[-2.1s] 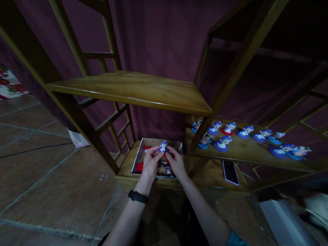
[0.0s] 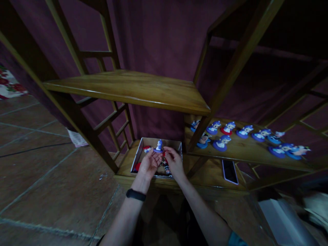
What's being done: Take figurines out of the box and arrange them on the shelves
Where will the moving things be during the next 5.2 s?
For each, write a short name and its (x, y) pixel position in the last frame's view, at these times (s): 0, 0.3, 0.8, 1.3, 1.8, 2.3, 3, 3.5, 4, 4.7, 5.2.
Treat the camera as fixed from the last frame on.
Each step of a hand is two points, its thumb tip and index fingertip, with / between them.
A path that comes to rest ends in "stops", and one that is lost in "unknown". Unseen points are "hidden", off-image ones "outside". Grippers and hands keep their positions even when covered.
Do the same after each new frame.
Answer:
left hand: (155, 150)/(158, 150) (158, 150)/(159, 148) (161, 153)/(160, 146) (162, 153)/(161, 145) (160, 152)/(160, 146) (160, 152)/(161, 146) (162, 154)/(160, 146) (160, 153)/(160, 147) (162, 153)/(160, 147) (162, 152)/(162, 148) (159, 151)/(160, 149)

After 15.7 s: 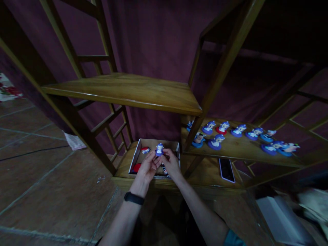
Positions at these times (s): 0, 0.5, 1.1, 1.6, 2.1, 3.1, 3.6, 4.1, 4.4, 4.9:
purple and white figurine: (159, 150) (159, 153) (159, 162) (152, 172) (152, 172) (157, 169) (159, 168) (158, 172) (159, 171) (163, 174)
left hand: (156, 153)/(157, 151) (155, 157)/(157, 154) (154, 165)/(158, 163) (149, 178)/(150, 174) (148, 177)/(148, 171) (155, 172)/(157, 169) (162, 179)/(160, 168) (161, 182)/(157, 170) (157, 185)/(153, 171) (157, 188)/(157, 172)
right hand: (163, 157)/(161, 151) (163, 162)/(162, 155) (164, 172)/(161, 165) (157, 181)/(155, 173) (156, 178)/(155, 170) (162, 171)/(160, 168) (163, 170)/(162, 167) (162, 172)/(160, 168) (161, 174)/(159, 169) (163, 176)/(163, 171)

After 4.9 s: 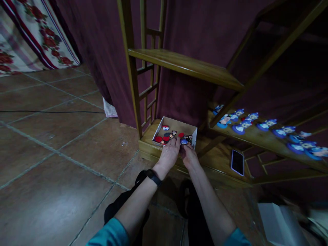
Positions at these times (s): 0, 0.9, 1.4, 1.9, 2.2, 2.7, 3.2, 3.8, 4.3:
purple and white figurine: (183, 143) (185, 145) (179, 142) (176, 140) (176, 139) (177, 138) stops
left hand: (178, 150)/(180, 139) (177, 151)/(182, 141) (179, 148)/(180, 139) (180, 147)/(181, 142) (179, 146)/(179, 140) (180, 146)/(179, 139) (180, 145)/(180, 140) (179, 144)/(177, 140) (178, 141)/(178, 141)

